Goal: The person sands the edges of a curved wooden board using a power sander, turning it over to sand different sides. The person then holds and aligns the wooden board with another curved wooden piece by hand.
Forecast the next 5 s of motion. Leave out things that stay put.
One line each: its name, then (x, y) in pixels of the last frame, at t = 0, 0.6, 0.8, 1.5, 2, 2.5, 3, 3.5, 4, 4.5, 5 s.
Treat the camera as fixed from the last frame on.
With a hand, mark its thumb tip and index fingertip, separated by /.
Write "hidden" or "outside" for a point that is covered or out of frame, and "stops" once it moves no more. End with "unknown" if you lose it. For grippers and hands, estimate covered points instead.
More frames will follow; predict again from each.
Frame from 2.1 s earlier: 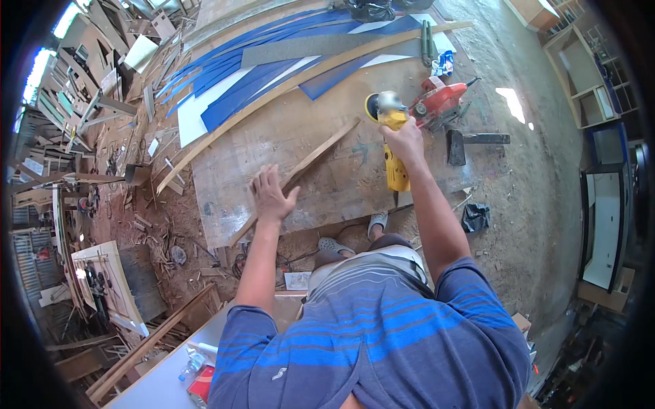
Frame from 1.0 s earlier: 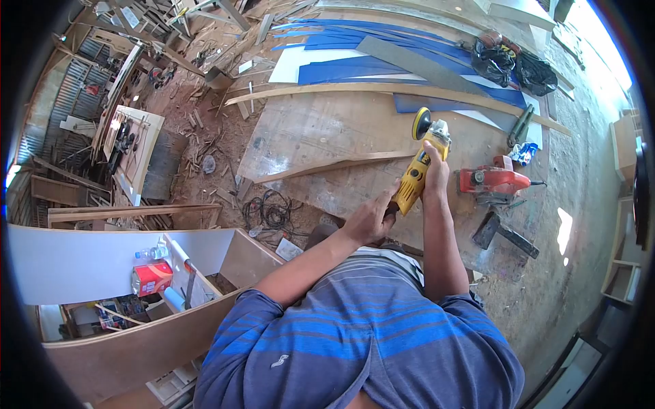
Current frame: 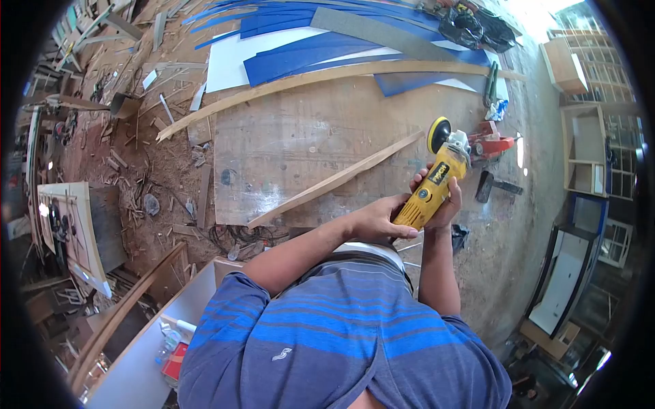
yellow power sander: (435, 184) (433, 184) (430, 181) (423, 180) (418, 188) stops
wide curved wooden board: (340, 178) (345, 174) (339, 151) (348, 120) (331, 134) (126, 168) (80, 243) (79, 261) (50, 235) (53, 239) (65, 256)
left hand: (416, 237)/(421, 209) (315, 200)/(337, 177) (306, 189)/(328, 161) (308, 191)/(327, 166) (304, 215)/(302, 191) (146, 223)/(145, 208) (99, 251)/(98, 247) (84, 252)/(83, 249) (49, 230)/(50, 231) (50, 229)/(51, 230) (61, 245)/(63, 246)
right hand: (453, 177)/(431, 164) (417, 192)/(437, 181) (417, 193)/(443, 182) (413, 199)/(437, 184) (329, 195)/(322, 167) (126, 191)/(127, 178) (83, 238)/(85, 234) (69, 215)/(73, 217) (52, 183)/(57, 182) (48, 188)/(50, 188) (56, 229)/(59, 227)

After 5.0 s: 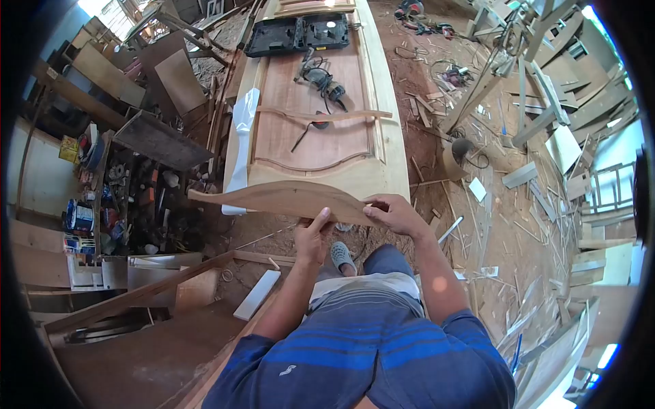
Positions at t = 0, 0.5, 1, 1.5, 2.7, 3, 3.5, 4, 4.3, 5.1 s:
wide curved wooden board: (297, 199) (269, 186) (296, 134) (367, 107) (552, 300) (548, 322) (536, 341) (509, 378) outside outside
thin curved wooden strip: (322, 117) (323, 119) (322, 102) (473, 97) (551, 356) (532, 391) outside outside outside outside
left hand: (326, 212)/(320, 204) (294, 188)/(287, 186) (316, 139)/(311, 136) (370, 117)/(368, 109) (549, 300)/(553, 296) (546, 321)/(549, 318) (525, 351)/(524, 353) (489, 395)/(487, 396) outside outside
right hand: (366, 214)/(364, 206) (349, 120)/(345, 109) (367, 110)/(367, 110) (487, 158)/(483, 157) (513, 379)/(515, 376) (498, 398)/(498, 398) outside outside outside outside

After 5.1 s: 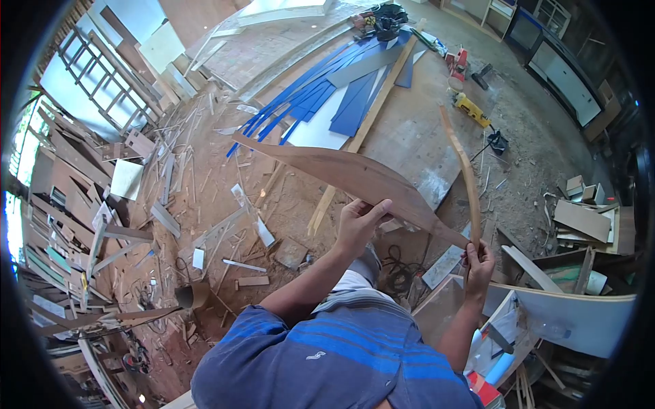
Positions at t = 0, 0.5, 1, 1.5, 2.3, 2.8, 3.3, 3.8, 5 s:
wide curved wooden board: (363, 180) (365, 103) (364, 86) (389, 70) (390, 89) (394, 104) (413, 106) (425, 124) (425, 123)
thin curved wooden strip: (470, 184) (447, 132) (432, 100) (417, 78) (425, 76) (429, 74) (391, 74) (395, 81) (395, 81)
left hand: (385, 203)/(388, 198) (389, 141)/(389, 137) (380, 122)/(380, 119) (394, 105)/(386, 103) (381, 100)/(375, 101) (378, 117)/(369, 117) (409, 115)/(399, 119) (418, 145)/(418, 146) (425, 138)/(409, 124)
right hand: (471, 244)/(470, 243) (471, 180)/(471, 179) (461, 142)/(460, 143) (458, 114)/(456, 116) unknown

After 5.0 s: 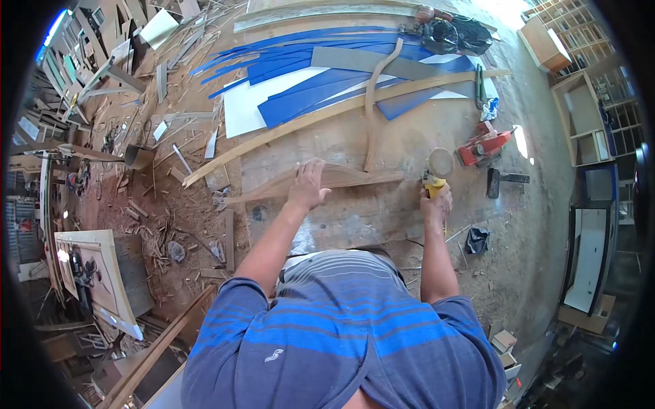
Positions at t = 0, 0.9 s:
left hand: (329, 189)/(322, 161) (395, 216)/(409, 191)
right hand: (422, 192)/(446, 182) (435, 170)/(433, 172)

